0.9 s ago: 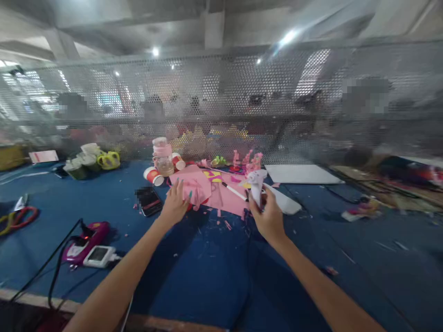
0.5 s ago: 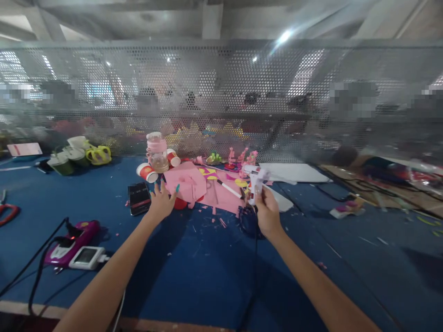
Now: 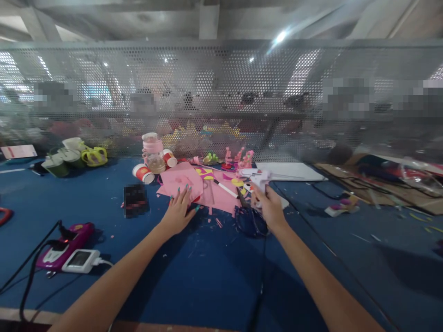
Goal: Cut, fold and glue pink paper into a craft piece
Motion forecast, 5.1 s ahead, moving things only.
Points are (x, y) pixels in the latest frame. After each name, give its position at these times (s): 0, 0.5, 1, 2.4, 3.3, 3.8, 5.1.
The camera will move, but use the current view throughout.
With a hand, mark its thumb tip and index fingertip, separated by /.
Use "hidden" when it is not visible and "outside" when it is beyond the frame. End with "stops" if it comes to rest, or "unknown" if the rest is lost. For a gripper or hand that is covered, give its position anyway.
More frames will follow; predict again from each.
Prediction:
white hot glue gun: (260, 181) (260, 193) (206, 196) hidden (161, 203) stops
pink paper figure on yellow base: (242, 169) (242, 169) (242, 169) (238, 164) (211, 184) (200, 195) (200, 196)
left hand: (194, 208)/(192, 191) (193, 214)/(195, 200) (201, 219)/(202, 196) unknown
right hand: (253, 186)/(255, 191) (259, 211)/(271, 199) (216, 213)/(213, 195) (235, 159)/(238, 163) (210, 166)/(218, 169) (195, 179)/(206, 183) (194, 179)/(204, 183)

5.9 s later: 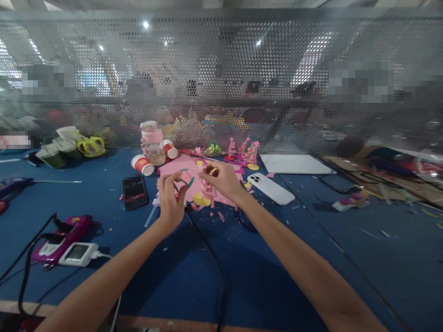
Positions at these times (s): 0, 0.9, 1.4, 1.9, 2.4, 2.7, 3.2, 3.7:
pink paper figure on yellow base: (206, 188) (203, 192) (202, 195) (202, 195) (206, 196) (215, 187) (236, 170) (240, 156)
left hand: (185, 183)/(184, 176) (202, 196)/(195, 187) (200, 195)/(193, 188) (203, 195)/(190, 189) (183, 183)/(178, 180) (187, 188)/(188, 192) (226, 213)/(221, 207) (237, 216)/(236, 210)
right hand: (196, 172)/(204, 176) (193, 175)/(200, 178) (189, 180)/(196, 180) (190, 182)/(196, 182) (193, 183)/(200, 184) (203, 175)/(209, 175) (228, 159)/(232, 160) (236, 151)/(236, 150)

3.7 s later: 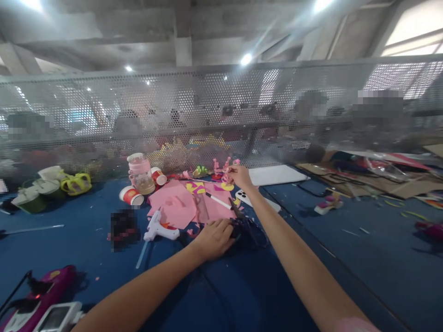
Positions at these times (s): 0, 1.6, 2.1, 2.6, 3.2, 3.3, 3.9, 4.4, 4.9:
cut pink paper sheet: (173, 202) (173, 202) (186, 182) (189, 182) (205, 211) (207, 212) (205, 205) (203, 200) (202, 194)
long pink paper strip: hidden hidden hidden (168, 194) (167, 202) (169, 202) (166, 197) (150, 193) (222, 279)
left hand: (234, 240)/(233, 232) (185, 218)/(188, 217) (183, 188)/(181, 193) (183, 202)/(177, 204) (178, 209)/(172, 205) (179, 209)/(174, 206) (178, 208)/(172, 202) (162, 201)/(155, 199) (195, 250)/(209, 247)
right hand: (223, 173)/(223, 171) (209, 229)/(217, 226) (221, 217)/(229, 213) (203, 194)/(205, 196) (221, 206)/(218, 200) (221, 205)/(218, 199) (221, 205)/(222, 200) (222, 205)/(224, 199) (208, 193)/(203, 191)

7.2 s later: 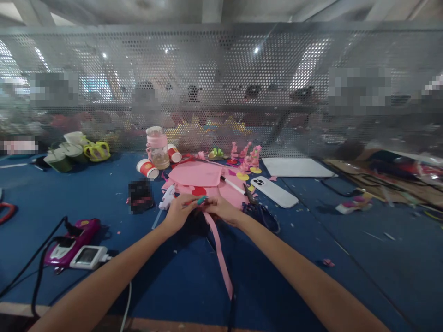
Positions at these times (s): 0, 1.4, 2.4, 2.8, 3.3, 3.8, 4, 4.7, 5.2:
long pink paper strip: (219, 249) (201, 211) (176, 221) (200, 233) (182, 230) (181, 224) (176, 225) (178, 222) (190, 193)
left hand: (198, 200)/(202, 196) (200, 205)/(200, 190) (204, 202)/(202, 200) (212, 213)/(214, 210) (207, 204)/(201, 203) (205, 206)/(205, 205) (204, 205)/(206, 206) (210, 209)/(204, 205) (213, 215)/(209, 211)
right hand: (198, 211)/(199, 209) (201, 204)/(204, 209) (198, 213)/(196, 216) (203, 217)/(203, 217) (199, 214)/(202, 213) (201, 212)/(203, 220) (203, 215)/(206, 223) (201, 216)/(205, 226) (207, 216)/(216, 218)

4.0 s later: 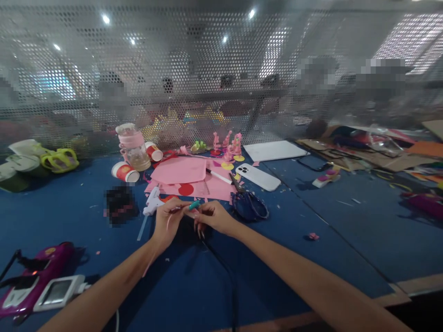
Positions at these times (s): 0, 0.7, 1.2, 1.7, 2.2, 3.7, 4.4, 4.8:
long pink paper strip: (163, 234) (165, 229) (175, 195) (181, 195) (183, 194) (191, 193) (184, 197) (177, 192)
left hand: (192, 206)/(194, 206) (198, 209)/(192, 205) (202, 215)/(197, 211) (195, 207)/(191, 208) (196, 207)/(193, 208) (201, 216)/(197, 210) (197, 208)/(191, 207) (191, 203)/(190, 209)
right hand: (191, 217)/(197, 224) (190, 218)/(196, 227) (196, 217)/(206, 216) (190, 214)/(192, 214) (192, 212)/(189, 218) (194, 214)/(196, 218) (189, 222)/(194, 223) (190, 214)/(192, 223)

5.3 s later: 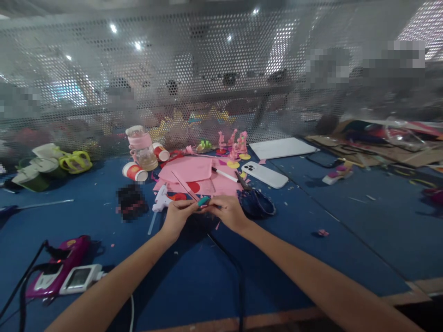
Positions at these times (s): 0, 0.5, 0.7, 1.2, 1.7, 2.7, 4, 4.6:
long pink paper strip: (187, 188) (187, 190) (186, 189) (198, 192) (190, 190) (189, 187) (202, 194) (196, 193)
left hand: (205, 204)/(203, 204) (204, 206)/(202, 206) (203, 205)/(202, 206) (199, 200)/(197, 195) (204, 206)/(198, 205) (200, 202)/(196, 203) (205, 207)/(206, 204) (205, 208)/(205, 213)
right hand: (202, 207)/(204, 213) (197, 211)/(200, 213) (197, 212)/(200, 211) (195, 216)/(203, 219) (194, 221)/(201, 218) (195, 219)/(198, 216) (203, 210)/(201, 212) (197, 210)/(200, 214)

